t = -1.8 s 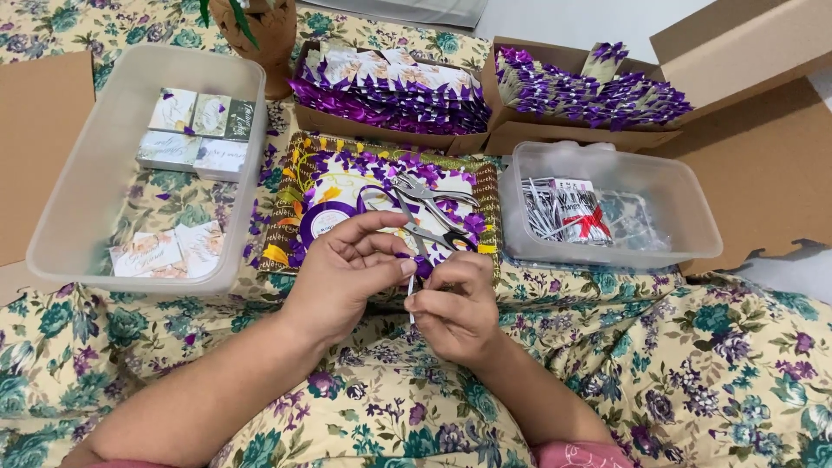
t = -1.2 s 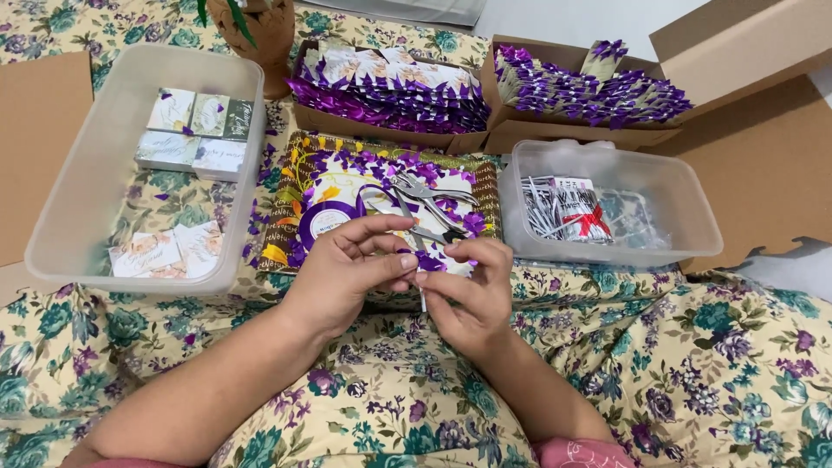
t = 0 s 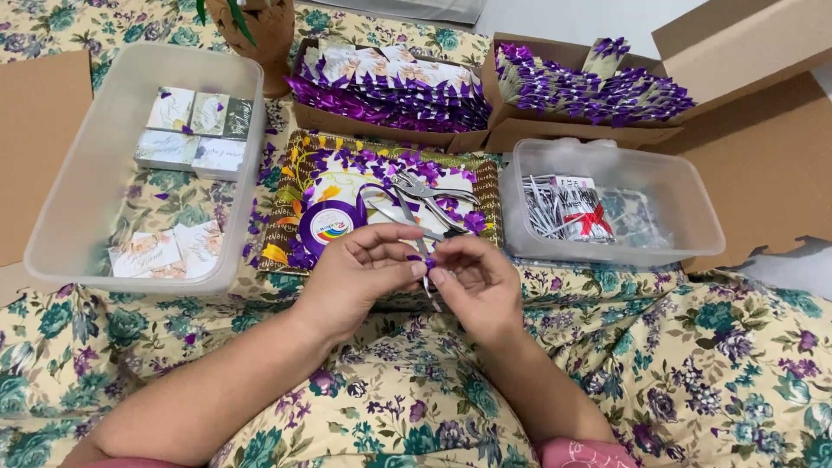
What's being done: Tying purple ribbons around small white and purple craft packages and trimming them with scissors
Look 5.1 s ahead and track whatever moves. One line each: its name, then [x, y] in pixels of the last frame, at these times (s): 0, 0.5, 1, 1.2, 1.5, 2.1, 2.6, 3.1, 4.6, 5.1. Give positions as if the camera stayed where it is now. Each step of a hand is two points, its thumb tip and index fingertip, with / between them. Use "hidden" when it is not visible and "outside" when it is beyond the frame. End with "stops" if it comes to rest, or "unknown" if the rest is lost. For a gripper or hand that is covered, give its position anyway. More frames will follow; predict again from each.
silver twist tie: [428, 282] [438, 284] [428, 280] [427, 281] [421, 281] [436, 285] [433, 265] [431, 266] [471, 251] [460, 270]
left hand: [421, 272]/[418, 232] [420, 283]/[419, 257] [416, 269]/[415, 250] [417, 267]/[413, 252] [411, 262]/[407, 254] [411, 267]/[415, 247] [421, 274]/[423, 264] [422, 282]/[422, 273] [412, 269]/[411, 259] [411, 280]/[412, 273]
right hand: [436, 275]/[443, 250] [437, 266]/[439, 255] [425, 276]/[440, 241] [421, 280]/[436, 242] [414, 291]/[431, 247] [435, 267]/[441, 246] [431, 273]/[434, 252] [434, 274]/[428, 264] [461, 252]/[454, 244] [447, 276]/[442, 273]

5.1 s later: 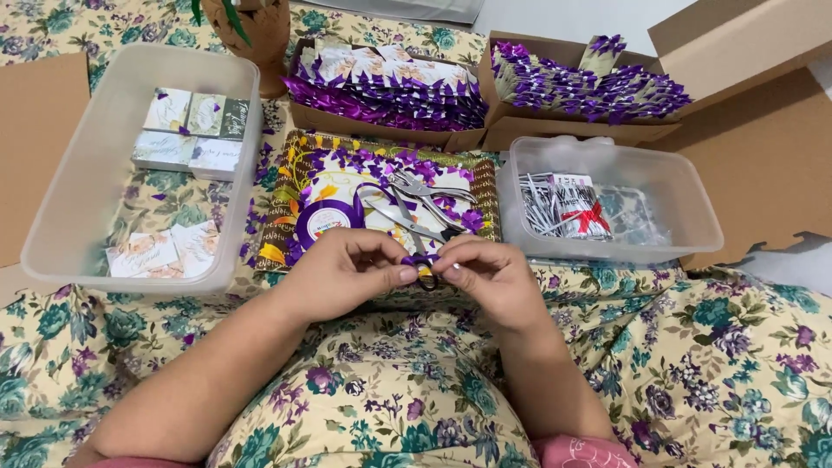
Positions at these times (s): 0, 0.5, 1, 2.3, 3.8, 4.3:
small purple ribbon bow: [419, 261] [410, 284] [415, 225] [418, 251] [409, 267] [409, 268]
silver twist tie: [456, 266] [460, 284] hidden hidden hidden hidden
left hand: [407, 277]/[409, 271] [407, 284]/[407, 286] [397, 245]/[404, 245] [414, 261]/[412, 246] [402, 281]/[404, 256] [402, 281]/[403, 251]
right hand: [443, 273]/[439, 270] [446, 284]/[444, 282] [451, 230]/[447, 207] [420, 262]/[428, 256] [417, 278]/[413, 255] [426, 275]/[421, 264]

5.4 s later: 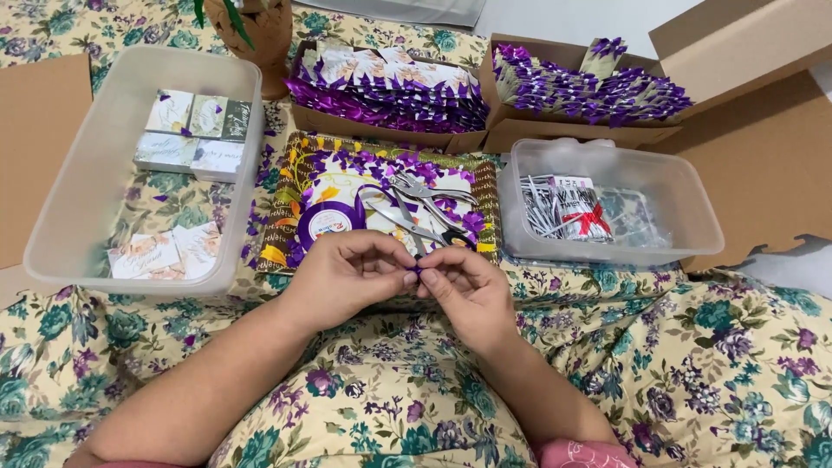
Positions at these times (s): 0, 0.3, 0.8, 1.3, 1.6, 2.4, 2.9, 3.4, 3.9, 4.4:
small purple ribbon bow: [416, 266] [417, 270] [404, 248] [413, 254] [415, 254] [424, 254] [421, 262] [421, 264] stops
silver twist tie: hidden hidden hidden [458, 256] [449, 240] [416, 253] [416, 280] [425, 280] [424, 291] [423, 291]
left hand: [404, 283]/[406, 263] [401, 287]/[404, 269] [385, 260]/[382, 244] [396, 267]/[395, 250] [399, 267]/[398, 250] [404, 266]/[402, 249] [407, 277]/[404, 260] [411, 282]/[410, 268] [410, 276]/[410, 262] [413, 283]/[410, 258]
right hand: [429, 272]/[423, 261] [430, 270]/[425, 263] [456, 250]/[446, 244] [442, 248]/[442, 242] [444, 247]/[446, 233] [414, 269]/[420, 236] [413, 279]/[418, 240] [431, 265]/[431, 257] [431, 271]/[422, 269] [427, 270]/[420, 269]

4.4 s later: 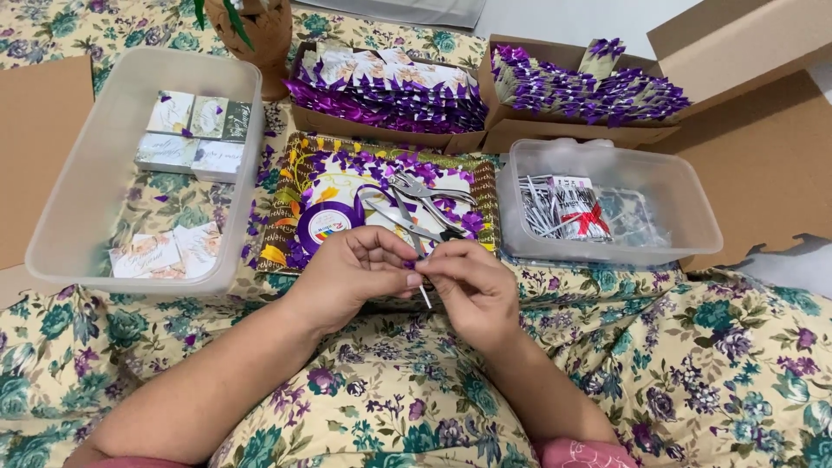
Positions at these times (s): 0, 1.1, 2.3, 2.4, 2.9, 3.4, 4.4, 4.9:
silver twist tie: [424, 291] [413, 273] [423, 269] [424, 269] [419, 276] [422, 295] [429, 301] [431, 293]
left hand: [413, 283]/[411, 258] [406, 267]/[399, 226] [413, 276]/[405, 234] [420, 283]/[409, 228] [416, 282]/[416, 232] [417, 274]/[425, 232] [415, 284]/[416, 274] [401, 264]/[405, 265]
right hand: [427, 270]/[421, 270] [420, 286]/[437, 248] [430, 275]/[433, 265] [430, 274]/[431, 267] [424, 278]/[424, 270] [434, 272]/[435, 265] [434, 278]/[435, 270] [430, 288]/[419, 279]

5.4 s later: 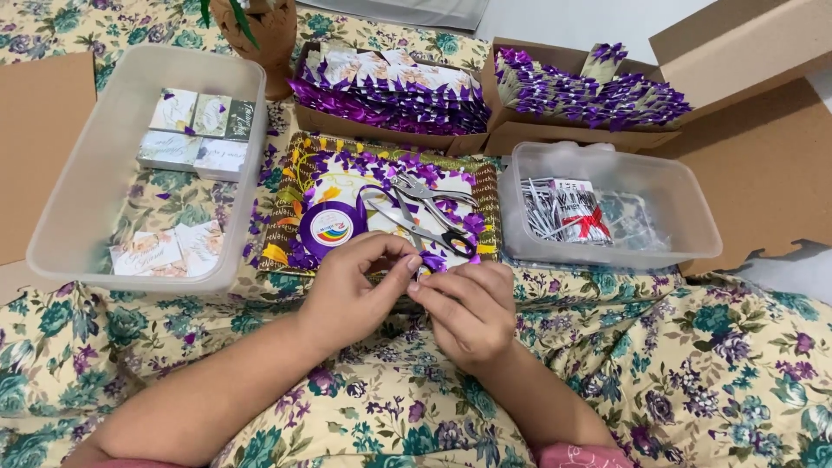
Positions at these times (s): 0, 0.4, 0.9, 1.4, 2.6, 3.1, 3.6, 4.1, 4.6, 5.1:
small purple ribbon bow: [430, 263] [426, 266] [449, 312] [448, 300] [426, 270] [426, 265] [422, 263] [431, 259] [430, 271] [420, 265]
silver twist tie: [419, 274] [420, 275] [438, 299] [433, 286] hidden hidden [426, 257] [428, 250] hidden hidden
left hand: [413, 261]/[417, 264] [409, 269]/[412, 260] [424, 310]/[433, 307] [424, 301]/[427, 297] [414, 267]/[413, 265] [414, 270]/[423, 259] [416, 255]/[420, 252] [413, 260]/[420, 252] [412, 272]/[419, 270] [411, 278]/[419, 257]
right hand: [422, 288]/[408, 289] [427, 285]/[421, 288] [441, 285]/[439, 276] [443, 282]/[431, 273] [423, 277]/[419, 277] [438, 266]/[434, 266] [421, 273]/[418, 279] [411, 286]/[433, 255] [416, 289]/[431, 256] [431, 267]/[429, 261]

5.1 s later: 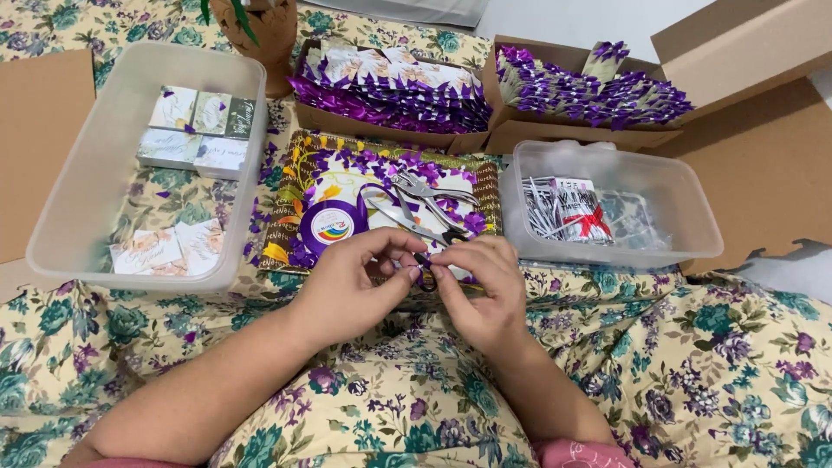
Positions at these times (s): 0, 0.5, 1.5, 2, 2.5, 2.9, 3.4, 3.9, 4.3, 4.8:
small purple ribbon bow: [422, 263] [425, 268] [422, 271] [433, 269] [437, 268] [435, 276] stops
left hand: [414, 275]/[422, 255] [420, 273]/[426, 240] [418, 278]/[427, 233] [419, 281]/[428, 231] [424, 278]/[426, 264] [424, 275]/[440, 270] [423, 281]/[424, 277] [428, 279]/[425, 270] [417, 281]/[417, 274] [416, 276]/[423, 262]
right hand: [433, 265]/[432, 258] [439, 261]/[435, 258] [433, 273]/[428, 267] [435, 270]/[432, 251] [434, 275]/[438, 261] [440, 276]/[437, 277] [439, 271]/[438, 269] [439, 280]/[436, 284] [431, 285]/[428, 274] [422, 296]/[422, 297]

